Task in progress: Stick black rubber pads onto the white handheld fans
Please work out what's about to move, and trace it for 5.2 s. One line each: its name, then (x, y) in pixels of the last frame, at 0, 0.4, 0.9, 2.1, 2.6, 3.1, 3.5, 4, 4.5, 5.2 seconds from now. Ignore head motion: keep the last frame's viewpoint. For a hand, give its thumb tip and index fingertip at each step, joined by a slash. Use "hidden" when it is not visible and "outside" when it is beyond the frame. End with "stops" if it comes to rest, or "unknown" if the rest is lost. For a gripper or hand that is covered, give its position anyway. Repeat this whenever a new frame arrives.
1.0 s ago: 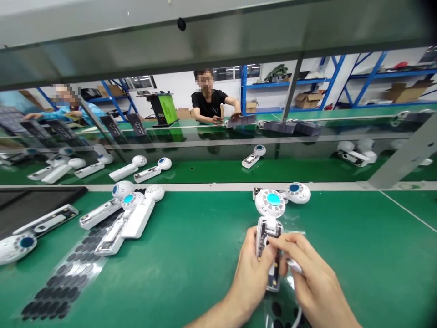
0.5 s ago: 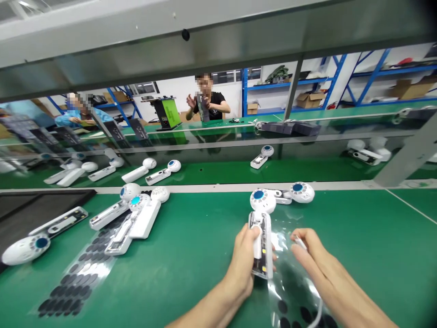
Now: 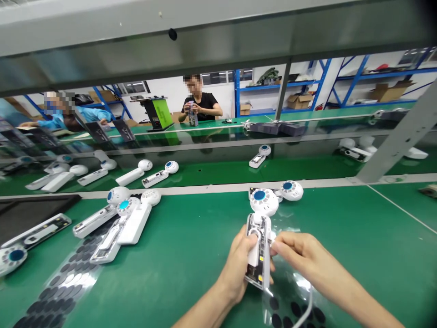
white charging cable: (310, 299) (314, 296) (306, 296) hidden outside outside outside (313, 267) (306, 284) (302, 286)
white handheld fan: (260, 237) (262, 236) (257, 239) (270, 164) stops
white handheld fan: (284, 192) (284, 192) (284, 192) (283, 193) (284, 208) (283, 220) (279, 224) (277, 240) (272, 235) (270, 236)
round black rubber pad: hidden hidden hidden hidden hidden hidden (299, 294) (284, 217) (274, 235) (271, 235)
left hand: (260, 234)/(263, 234) (277, 256)/(265, 235) (273, 262)/(262, 238) (271, 192)/(267, 185) (287, 212)/(275, 209) (293, 238)/(275, 218) (286, 243)/(275, 221) (286, 261)/(278, 237) (281, 255)/(275, 235) (280, 250)/(274, 234)
right hand: (269, 240)/(274, 267) (273, 246)/(287, 268) (268, 246)/(280, 264) unknown

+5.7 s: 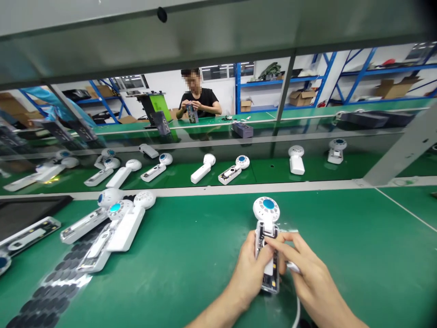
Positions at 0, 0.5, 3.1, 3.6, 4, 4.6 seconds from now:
white charging cable: (298, 302) (326, 326) (331, 254) outside (328, 310) (334, 302)
white handheld fan: (268, 243) (274, 252) (295, 145) stops
white handheld fan: (234, 169) (234, 169) (238, 201) (261, 228) (268, 228) (275, 233)
left hand: (275, 244)/(272, 240) (262, 236)/(269, 244) (242, 204)/(230, 203) (268, 226)/(261, 225) (261, 212)/(271, 230) (290, 259)/(277, 233)
right hand: (291, 262)/(265, 245) (290, 253)/(298, 277) (329, 254)/(331, 275) (298, 250)/(301, 268) (285, 235)/(288, 254) (282, 238)/(287, 254)

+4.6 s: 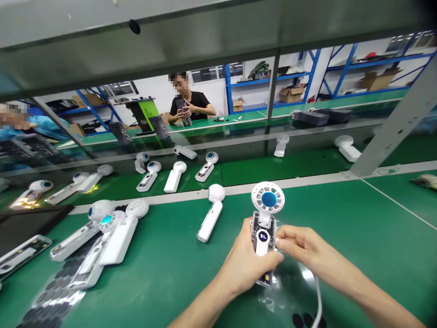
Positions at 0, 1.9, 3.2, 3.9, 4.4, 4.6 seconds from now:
white charging cable: (319, 296) (300, 226) hidden hidden (314, 201) (339, 230)
white handheld fan: (264, 233) hidden (316, 143) stops
white handheld fan: (207, 167) (254, 159) (252, 151) (272, 146) stops
soccer-ball patterned handheld fan: (184, 151) (184, 151) (184, 151) (226, 139) (297, 147) (309, 172)
left hand: (280, 257)/(268, 232) (250, 156)/(255, 170) (247, 147)/(243, 149) (227, 137)/(224, 139) (263, 154)/(276, 157) (267, 165)/(290, 182)
right hand: (270, 238)/(276, 253) (281, 191)/(283, 206) unknown

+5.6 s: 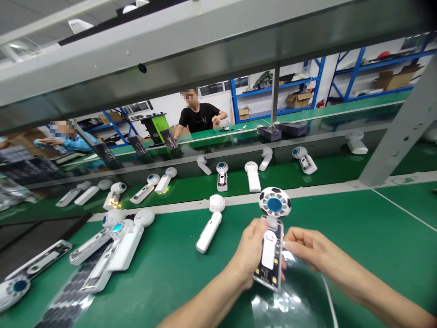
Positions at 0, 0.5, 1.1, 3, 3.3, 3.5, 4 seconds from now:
white charging cable: (327, 292) (364, 285) (295, 215) (340, 213) (331, 210) (324, 207) (309, 200)
soccer-ball patterned handheld fan: (272, 238) (250, 237) (260, 208) stops
white handheld fan: (253, 176) (253, 176) (270, 167) (316, 156) (302, 150) (342, 138) (342, 138)
white handheld fan: (222, 176) (222, 176) (222, 176) (222, 176) (222, 176) (237, 164) (268, 141)
left hand: (270, 217)/(274, 231) (246, 222)/(250, 235) (279, 172)/(266, 166) (291, 168)/(292, 178) (286, 158)/(282, 158) unknown
right hand: (276, 238)/(288, 254) (320, 220)/(328, 232) (294, 211)/(290, 222) (340, 210)/(336, 225) unknown

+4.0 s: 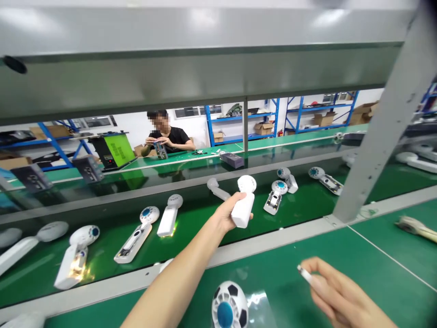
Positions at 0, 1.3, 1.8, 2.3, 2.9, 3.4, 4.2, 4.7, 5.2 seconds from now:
white charging cable: (305, 273) outside hidden hidden (314, 288) (335, 325) outside outside outside
white handheld fan: (244, 201) (297, 225) (300, 186) stops
white handheld fan: (217, 189) (217, 189) (237, 182) (248, 193) outside stops
white handheld fan with lit LEDs: (169, 215) (169, 215) (169, 215) (169, 215) (169, 215) (186, 236) hidden (244, 218) (309, 209)
white handheld fan: (137, 235) (137, 235) (137, 235) (137, 235) (137, 235) (137, 235) (137, 235) (196, 222) (228, 215)
left hand: (246, 195)/(250, 200) (275, 240)/(267, 212) (248, 183)/(243, 183) (248, 199)/(245, 196) (268, 266)/(262, 244) unknown
right hand: (309, 268)/(299, 280) (318, 246)/(322, 261) unknown

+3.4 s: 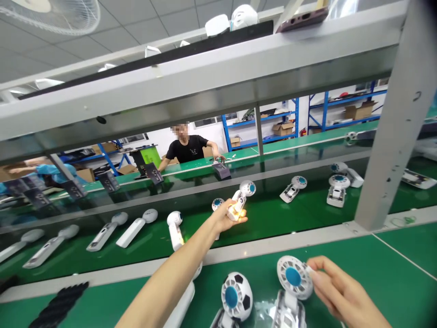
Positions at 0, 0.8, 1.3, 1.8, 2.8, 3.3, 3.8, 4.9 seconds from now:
white charging cable: (331, 316) outside outside outside outside outside (340, 278) hidden
white handheld fan with lit LEDs: (228, 219) hidden (240, 215) (295, 213) stops
white handheld fan: (217, 207) (217, 207) (233, 214) (242, 217) (272, 265) (246, 206) (239, 204) (239, 204)
white handheld fan with lit LEDs: (176, 230) (176, 230) (176, 230) (176, 230) (176, 230) (176, 230) (231, 224) (204, 228)
white handheld fan: (137, 228) (137, 228) (137, 228) (137, 228) (137, 228) (137, 228) (137, 228) (193, 217)

